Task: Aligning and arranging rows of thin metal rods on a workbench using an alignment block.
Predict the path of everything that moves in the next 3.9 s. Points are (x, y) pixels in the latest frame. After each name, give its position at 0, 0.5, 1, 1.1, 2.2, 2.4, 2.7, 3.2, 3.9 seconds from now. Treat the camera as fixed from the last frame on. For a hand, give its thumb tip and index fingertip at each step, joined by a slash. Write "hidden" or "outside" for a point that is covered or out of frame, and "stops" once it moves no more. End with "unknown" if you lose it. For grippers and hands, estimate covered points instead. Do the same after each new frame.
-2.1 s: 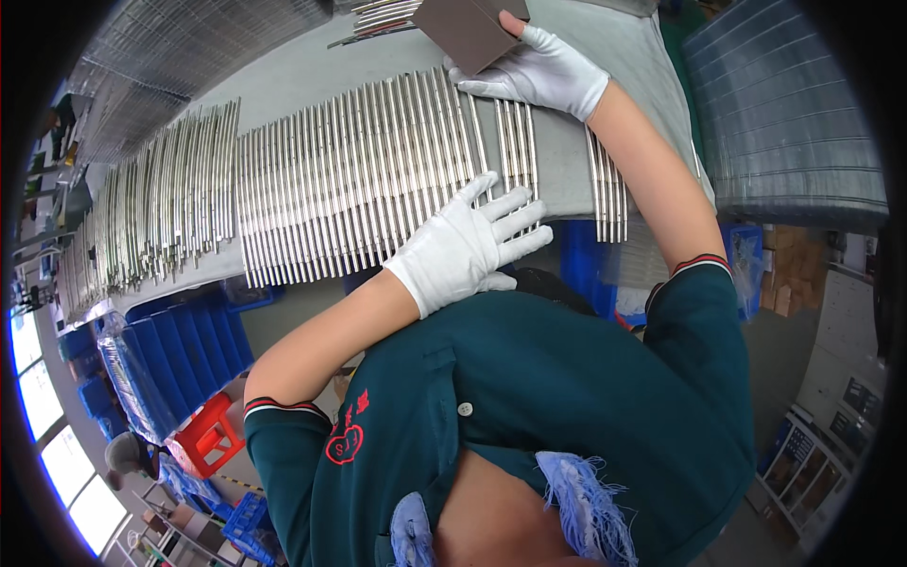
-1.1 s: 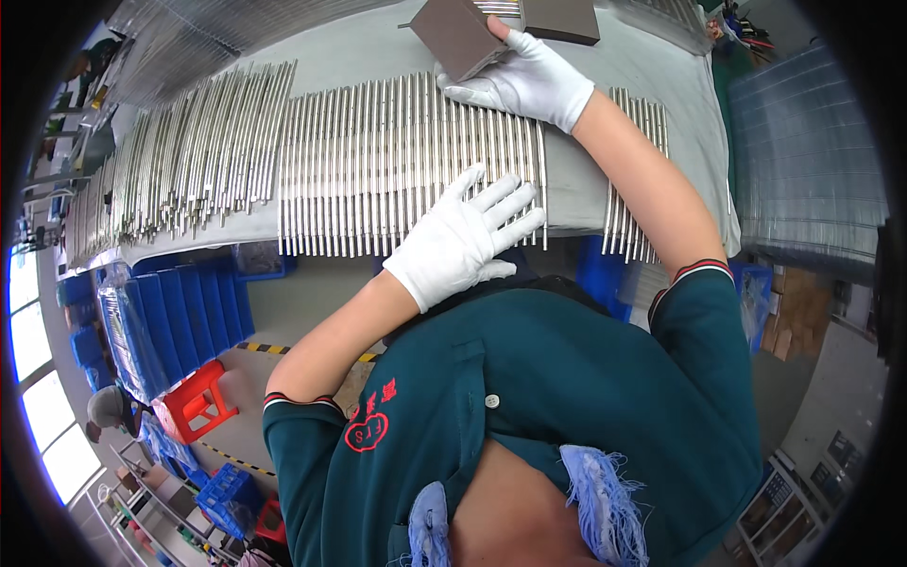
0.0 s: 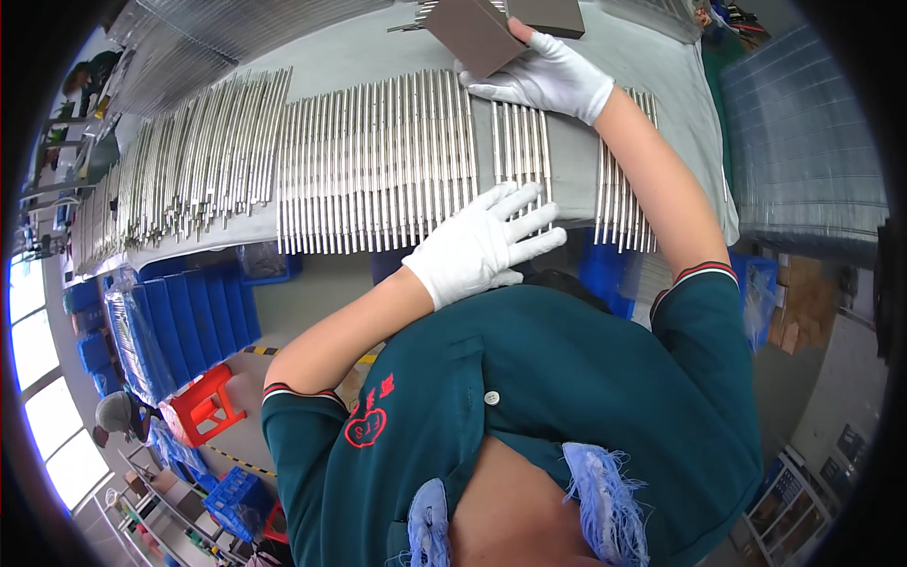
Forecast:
gray-brown alignment block: (475, 33) (471, 12) (423, 37) (437, 34) (487, 4) (461, 12) (460, 28) (507, 27) (570, 109)
row of thin metal rods: (380, 163) (374, 161) (389, 166) (392, 166) (505, 156) (539, 155) (548, 154) (559, 159) (561, 161)
left hand: (519, 277)/(561, 232) (509, 252)/(527, 190) (501, 264)/(524, 199) (514, 269)/(544, 204) (503, 249)/(504, 172) (508, 246)/(491, 161) (523, 251)/(507, 164) (528, 253)/(514, 170) (508, 235)/(525, 181)
right hand: (519, 21)/(466, 44) outside/(456, 3) (457, 23)/(414, 46) (475, 21)/(428, 44) (533, 17)/(473, 16) (499, 11)/(462, 16) (498, 21)/(459, 36) (551, 24)/(506, 36) (582, 145)/(558, 101)

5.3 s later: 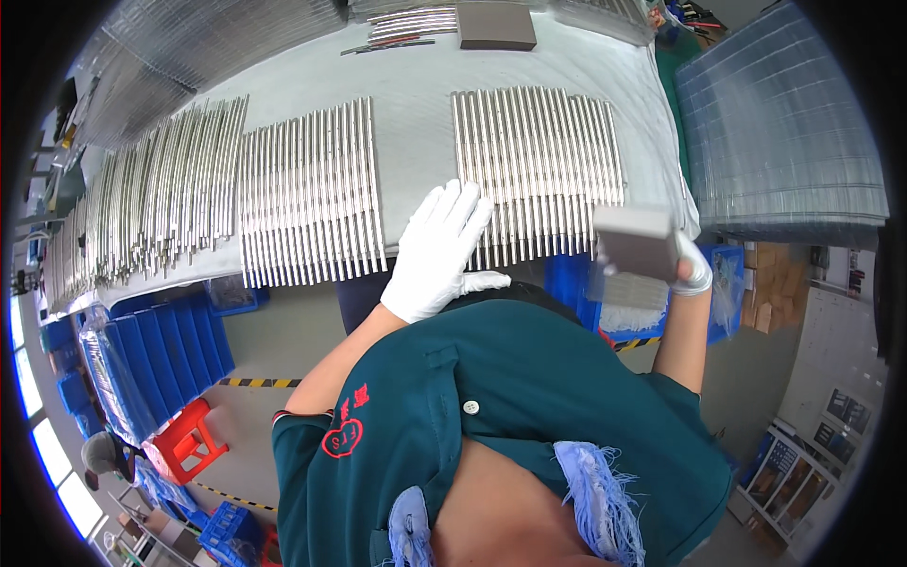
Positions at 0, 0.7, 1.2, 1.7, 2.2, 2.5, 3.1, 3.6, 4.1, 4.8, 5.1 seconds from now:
gray-brown alignment block: (636, 242) (595, 271) (597, 259) (638, 42) (503, 41) (312, 42) (294, 54) (358, 70) (355, 69) (388, 32) (391, 48)
row of thin metal rods: (531, 173) (535, 171) (537, 169) (531, 172) (304, 200) (308, 193) (311, 195) (401, 180) (401, 182) (473, 173) (478, 173)
left hand: (499, 283)/(487, 201) (519, 268)/(506, 191) (522, 265)/(508, 191) (483, 280)/(462, 208) (352, 275)/(294, 228) (418, 283)/(399, 221) (406, 289)/(388, 225) (432, 288)/(431, 223) (429, 293)/(438, 236) (461, 272)/(437, 183) (468, 276)/(445, 185)
right hand: (688, 260)/(616, 214) (648, 287)/(586, 255) (651, 277)/(585, 245) (659, 75)/(633, 42) (550, 59)/(497, 42) (337, 31)/(321, 51) (318, 41)/(297, 68) (388, 44)/(347, 83) (385, 44)/(349, 84) (423, 19)/(393, 31) (435, 30)/(386, 53)

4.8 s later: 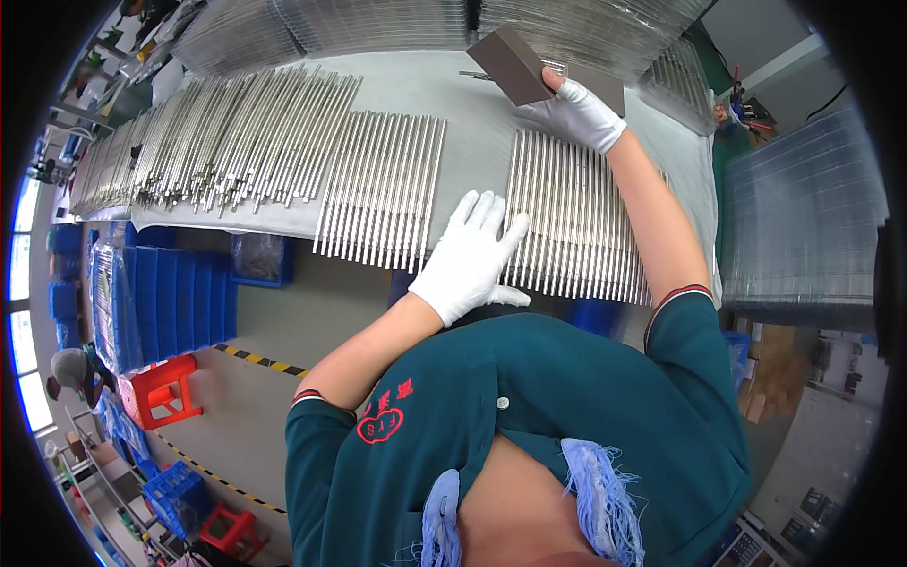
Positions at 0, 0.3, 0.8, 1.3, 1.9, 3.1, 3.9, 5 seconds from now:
gray-brown alignment block: (512, 67) (512, 81) (514, 74) (403, 72) (455, 87) (453, 75) (396, 82) (603, 49)
row of thin metal rods: (553, 211) (558, 212) (556, 211) (532, 214) (535, 224) (516, 218) (496, 210) (498, 200)
left hand: (520, 296)/(522, 212) (526, 301)/(528, 215) (516, 298)/(515, 212) (435, 280)/(416, 205) (480, 306)/(493, 241) (413, 273)/(377, 198) (438, 299)/(432, 224) (363, 161)/(367, 131)
right hand: (548, 66)/(511, 66) (557, 80)/(502, 84) (555, 77)/(509, 77) (434, 62)/(397, 88) (484, 75)/(441, 103) (485, 64)/(437, 90) (422, 64)/(383, 99) (624, 79)/(594, 60)

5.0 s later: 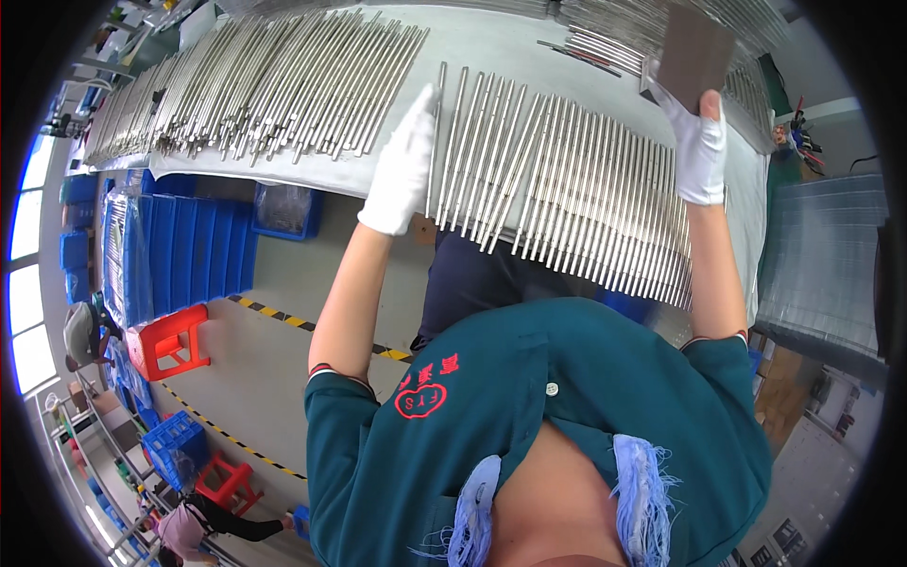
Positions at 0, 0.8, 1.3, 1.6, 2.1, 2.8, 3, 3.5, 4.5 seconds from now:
gray-brown alignment block: (694, 57) (765, 162) (764, 164) stops
row of thin metal rods: (570, 184) (594, 197) (605, 200) (602, 200) (603, 202) (607, 201) (608, 201) (591, 199) (592, 198)
left hand: (432, 120)/(434, 88) (418, 91)/(442, 79) (501, 156)/(490, 110) (519, 286)/(518, 181) (538, 285)/(554, 192) (611, 300)/(640, 251) (613, 300)/(643, 253) (505, 81)/(499, 69) (535, 93)/(533, 85)
right hand: (713, 92)/(681, 63) (760, 180)/(763, 168) (764, 180)/(758, 168) (764, 179)/(756, 168) (760, 176)/(751, 166) stops

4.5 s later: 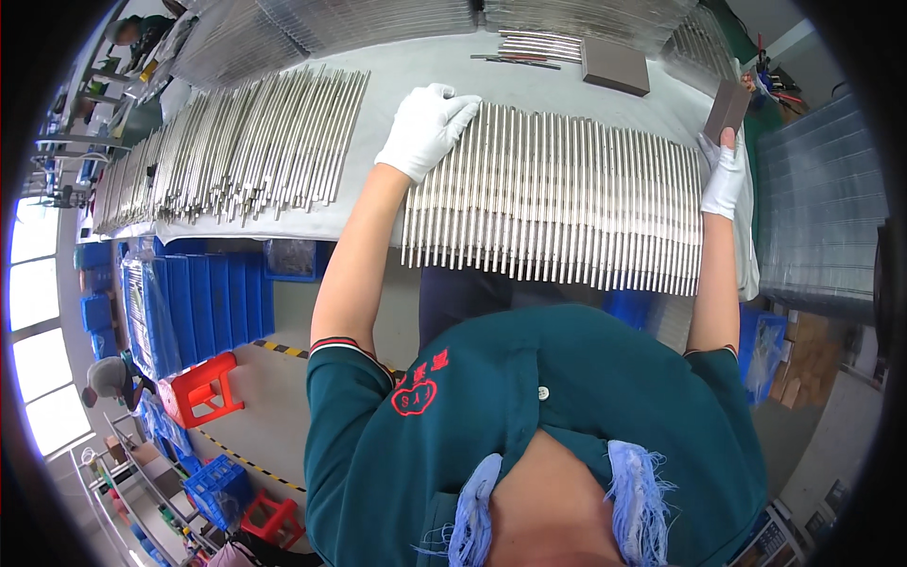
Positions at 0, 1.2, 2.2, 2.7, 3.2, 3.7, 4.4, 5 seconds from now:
gray-brown alignment block: (727, 112) (603, 107) (725, 104) (731, 108) (578, 138) (538, 153) (676, 107) (710, 115)
row of thin metal rods: (556, 197) (546, 194) (576, 200) (564, 197) (549, 196) (542, 195) (544, 197) (559, 199)
left hand: (474, 109)/(473, 101) (375, 133)/(392, 112) (334, 147)/(361, 124) (497, 262)/(487, 204) (495, 266)/(513, 218) (501, 272)/(518, 229) (514, 293)/(517, 227) (531, 298)/(534, 224)
right hand: (728, 127)/(722, 120) (615, 153)/(621, 102) (710, 122)/(736, 109) (720, 122)/(745, 112) (591, 176)/(580, 126) (560, 187)/(528, 160) (668, 143)/(693, 100) (695, 138)/(731, 116)

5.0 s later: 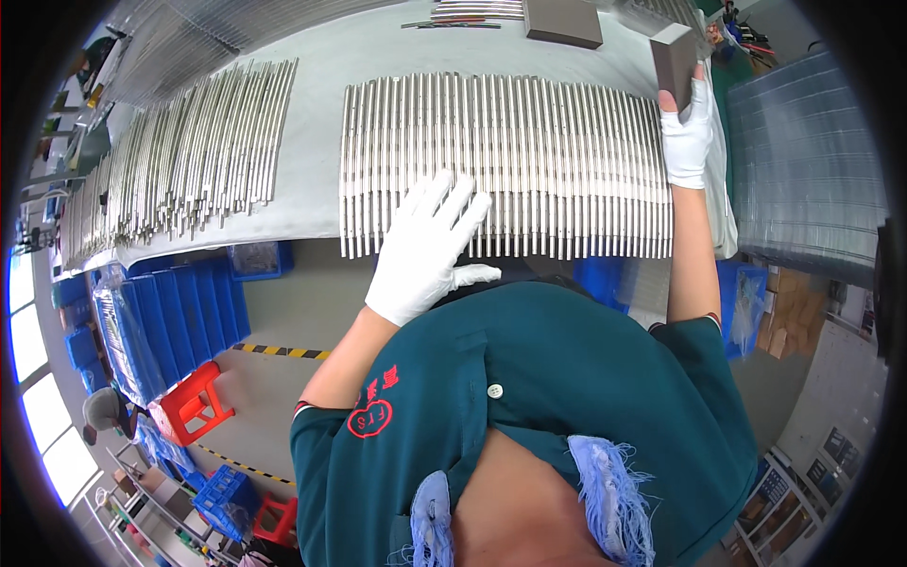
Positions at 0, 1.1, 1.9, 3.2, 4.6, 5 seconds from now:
gray-brown alignment block: (675, 67) (705, 77) hidden (698, 76) (712, 80) (711, 79)
left hand: (488, 274)/(482, 196) (460, 217)/(426, 133) (464, 211)/(424, 132) (478, 227)/(453, 140) (527, 263)/(537, 172) (550, 268)/(562, 174)
right hand: (659, 90)/(698, 67) (691, 90)/(721, 87) unknown

